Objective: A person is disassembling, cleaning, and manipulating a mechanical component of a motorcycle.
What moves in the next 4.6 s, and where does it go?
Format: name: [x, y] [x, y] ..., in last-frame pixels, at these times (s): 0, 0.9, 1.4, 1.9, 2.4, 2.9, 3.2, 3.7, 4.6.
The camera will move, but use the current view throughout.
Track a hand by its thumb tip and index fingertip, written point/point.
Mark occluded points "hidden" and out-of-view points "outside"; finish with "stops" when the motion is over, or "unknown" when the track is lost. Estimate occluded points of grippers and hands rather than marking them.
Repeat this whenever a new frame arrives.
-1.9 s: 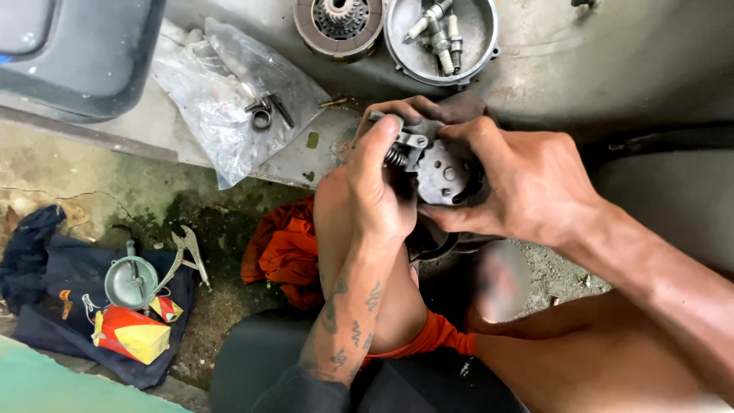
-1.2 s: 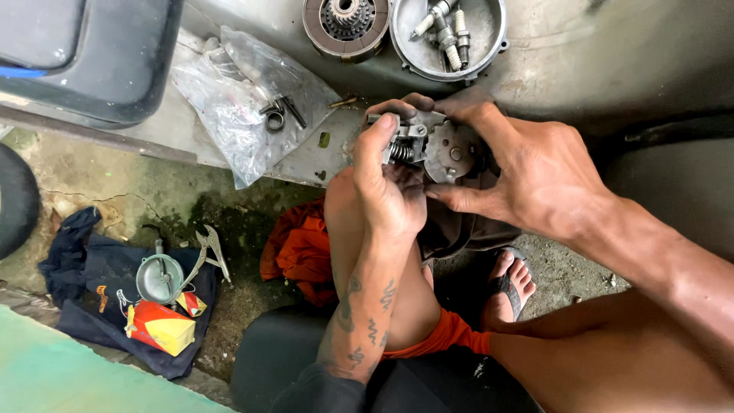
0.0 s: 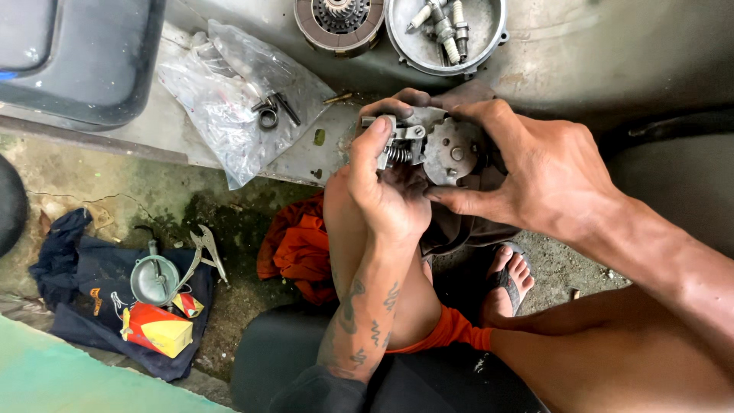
metal gear selector assembly with spring: [440, 147] [436, 161] [443, 145] [438, 155] [432, 161] [439, 155] [440, 162] [434, 166] [440, 169]
left hand: [381, 126]/[406, 118] [382, 124]/[407, 126] [385, 129]/[405, 122] [378, 130]/[403, 131] [380, 129]/[405, 130] [381, 128]/[404, 125] [382, 131]/[406, 132] [384, 127]/[410, 133] [388, 132]/[411, 136]
right hand: [445, 199]/[463, 106] [447, 209]/[455, 123] [446, 196]/[468, 107] [438, 201]/[468, 123] [445, 212]/[461, 127] [438, 203]/[458, 117] [439, 211]/[457, 128] [441, 217]/[456, 133] [439, 218]/[472, 144]

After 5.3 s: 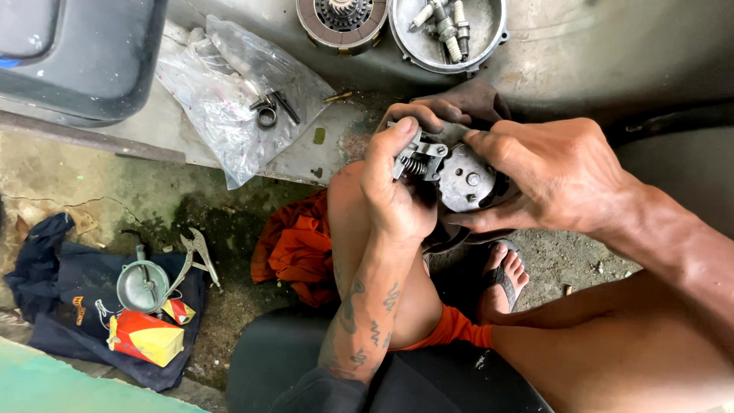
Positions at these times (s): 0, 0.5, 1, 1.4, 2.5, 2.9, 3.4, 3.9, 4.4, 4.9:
metal gear selector assembly with spring: [452, 168] [445, 157] [452, 159] [454, 163] [448, 149] [457, 145] [410, 175] [311, 180] [316, 156] [370, 142]
dark brown rag: [475, 103] [475, 103] [475, 103] [475, 103] [475, 103] [475, 103] [475, 103] [475, 103] [437, 164] [437, 167]
left hand: [407, 127]/[430, 131] [391, 121]/[415, 122] [398, 123]/[424, 128] [402, 129]/[428, 133] [386, 116]/[415, 122] [390, 115]/[424, 114] [379, 172]/[383, 117] [256, 205]/[250, 165] [268, 160]/[264, 134] [322, 112]/[325, 109]
right hand: [451, 218]/[476, 142] [434, 211]/[461, 118] [434, 204]/[476, 127] [441, 210]/[468, 134] [451, 209]/[469, 94] [457, 198]/[461, 96] [450, 215]/[469, 188] [433, 209]/[481, 193] [419, 196]/[427, 180] [485, 150]/[495, 137]

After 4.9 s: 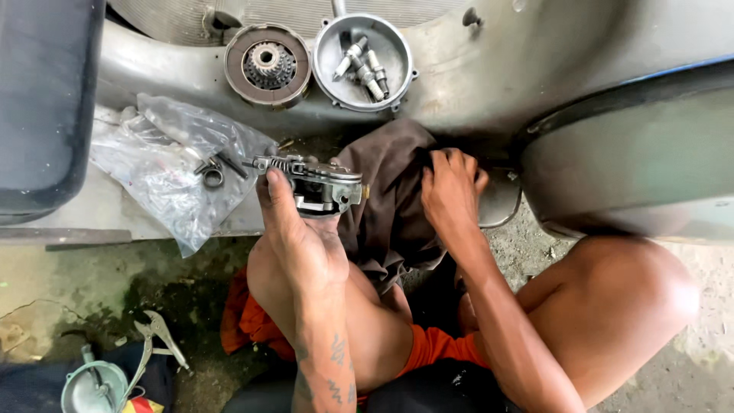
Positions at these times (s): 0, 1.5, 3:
metal gear selector assembly with spring: [319, 185] [296, 207] [364, 179]
dark brown rag: [388, 195] [414, 264] [414, 264]
flat dark metal file: hidden [363, 185] [420, 168]
left hand: [268, 167]/[271, 163] [219, 178]/[285, 155] [334, 155]/[342, 144]
right hand: [426, 172]/[432, 159] [401, 239]/[363, 197] [448, 213]/[412, 193]

